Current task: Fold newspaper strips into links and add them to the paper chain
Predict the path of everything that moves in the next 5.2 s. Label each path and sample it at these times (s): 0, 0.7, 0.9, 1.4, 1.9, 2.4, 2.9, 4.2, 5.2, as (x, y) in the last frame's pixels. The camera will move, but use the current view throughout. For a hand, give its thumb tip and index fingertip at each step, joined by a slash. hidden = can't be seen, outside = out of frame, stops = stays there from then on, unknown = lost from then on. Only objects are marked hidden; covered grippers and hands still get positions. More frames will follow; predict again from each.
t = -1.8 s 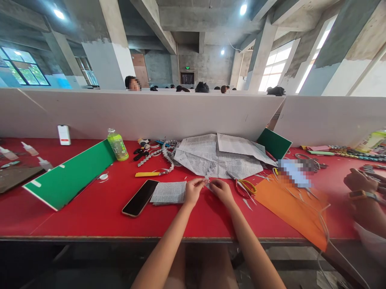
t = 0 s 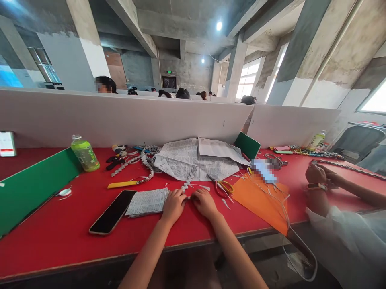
folded newspaper strip: (188, 197) (187, 225) (187, 224) (188, 225) (189, 224) (189, 224) (189, 224) (190, 225) (195, 240)
left hand: (185, 199)/(188, 200) (186, 228)/(187, 229) (185, 226)/(186, 228) (184, 225)/(184, 228) (184, 221)/(184, 224) (185, 221)/(185, 224) (184, 220)/(185, 223) (176, 236)/(190, 228) (179, 254)/(190, 243)
right hand: (196, 199)/(192, 200) (195, 230)/(188, 228) (194, 230)/(190, 227) (193, 227)/(195, 227) (196, 221)/(197, 222) (197, 220)/(197, 222) (197, 220)/(197, 221) (207, 233)/(195, 226) (207, 239)/(202, 236)

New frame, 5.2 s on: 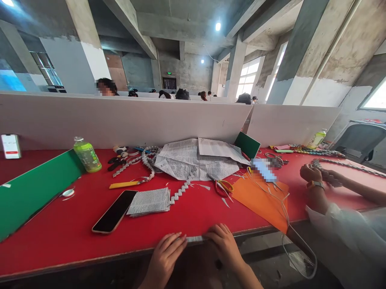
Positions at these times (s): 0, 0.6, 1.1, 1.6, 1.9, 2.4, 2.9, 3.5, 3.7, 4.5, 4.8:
folded newspaper strip: (195, 238) (201, 192) (202, 190) (199, 185) (196, 186) (194, 187) (196, 185) stops
left hand: (179, 253)/(190, 242) (202, 201)/(205, 194) (203, 198)/(202, 197) (195, 188)/(194, 189) (193, 186)/(194, 188) (195, 189)/(195, 186) (191, 189)/(195, 188) (192, 188)/(196, 187) stops
right hand: (207, 238)/(202, 235) (206, 178)/(207, 176) (206, 177)/(208, 176) (211, 175)/(213, 174) (203, 179)/(201, 179) (198, 181)/(200, 186) (197, 182)/(198, 185) (196, 183)/(197, 184) (196, 183)/(198, 186) (198, 183)/(200, 185) (196, 184)/(197, 184)

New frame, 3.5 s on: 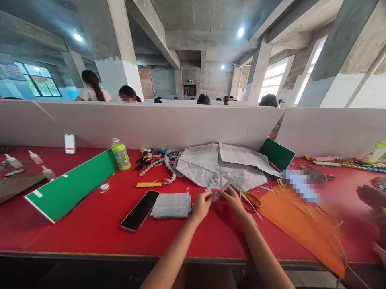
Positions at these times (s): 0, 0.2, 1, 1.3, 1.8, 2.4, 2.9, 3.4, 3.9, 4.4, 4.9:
folded newspaper strip: (220, 191) (220, 192) (220, 191) (221, 191) (222, 190) (220, 191) (220, 193) (221, 196) (225, 196) stops
left hand: (215, 196)/(218, 195) (215, 197)/(220, 195) (215, 198)/(220, 193) (217, 196)/(221, 194) (219, 197)/(221, 198) (217, 196)/(219, 196) (218, 196)/(220, 197) (220, 198)/(221, 201) (222, 201)/(223, 203) (226, 208)/(228, 204) (227, 205)/(226, 208)
right hand: (220, 190)/(221, 192) (220, 190)/(221, 193) (221, 190)/(223, 193) (220, 192)/(220, 191) (218, 192)/(220, 195) (220, 189)/(219, 194) (224, 187)/(221, 192) (227, 186)/(223, 188) (234, 183)/(229, 185) (228, 186)/(225, 191) (228, 184)/(228, 192)

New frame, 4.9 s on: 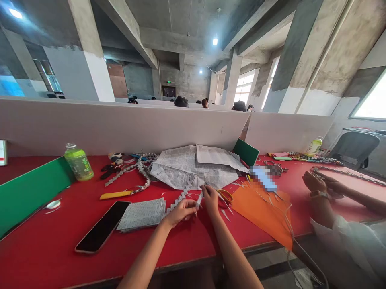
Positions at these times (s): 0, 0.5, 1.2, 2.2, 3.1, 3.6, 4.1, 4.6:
folded newspaper strip: (199, 201) (198, 200) (191, 191) (190, 195) stops
left hand: (200, 207)/(200, 210) (200, 206)/(197, 212) (190, 198)/(191, 201) (187, 200)/(190, 202) (188, 199)/(190, 197) (188, 196)/(187, 191) (189, 197)/(190, 195) (190, 197)/(192, 195)
right hand: (203, 186)/(203, 194) (204, 186)/(201, 190) (201, 186)/(200, 185) (202, 186)/(199, 189) (195, 193)/(199, 199) (192, 194)/(193, 199) (189, 198)/(190, 202) (189, 198)/(191, 203)

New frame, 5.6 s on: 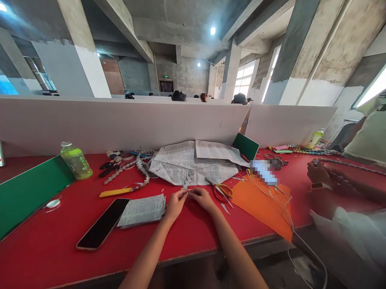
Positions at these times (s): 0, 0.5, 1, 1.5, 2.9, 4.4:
left hand: (189, 193)/(191, 191) (189, 194)/(192, 191) (190, 193)/(192, 190) (189, 193)/(191, 190) (183, 188)/(184, 187) (181, 190)/(181, 184)
right hand: (189, 194)/(190, 198) (189, 194)/(191, 199) (189, 193)/(191, 196) (189, 193)/(189, 195) (188, 201)/(186, 197) (185, 203)/(186, 203)

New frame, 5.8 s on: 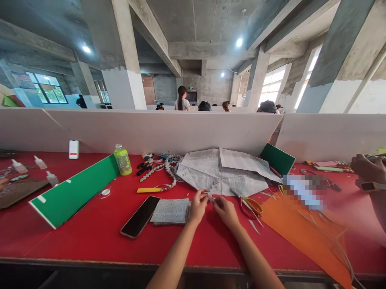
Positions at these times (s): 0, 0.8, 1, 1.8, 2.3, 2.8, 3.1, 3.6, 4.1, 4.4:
folded newspaper strip: (210, 197) (209, 195) (208, 195) (208, 195) (208, 195) (210, 196) (212, 196) (214, 199) (216, 198) (213, 209)
left hand: (209, 196)/(208, 191) (206, 193)/(204, 189) (206, 193)/(203, 189) (203, 191)/(202, 188) (209, 193)/(205, 190) (211, 197)/(207, 188) (212, 198)/(208, 188) (215, 202)/(214, 193) (211, 198)/(209, 191) (216, 202)/(214, 196)

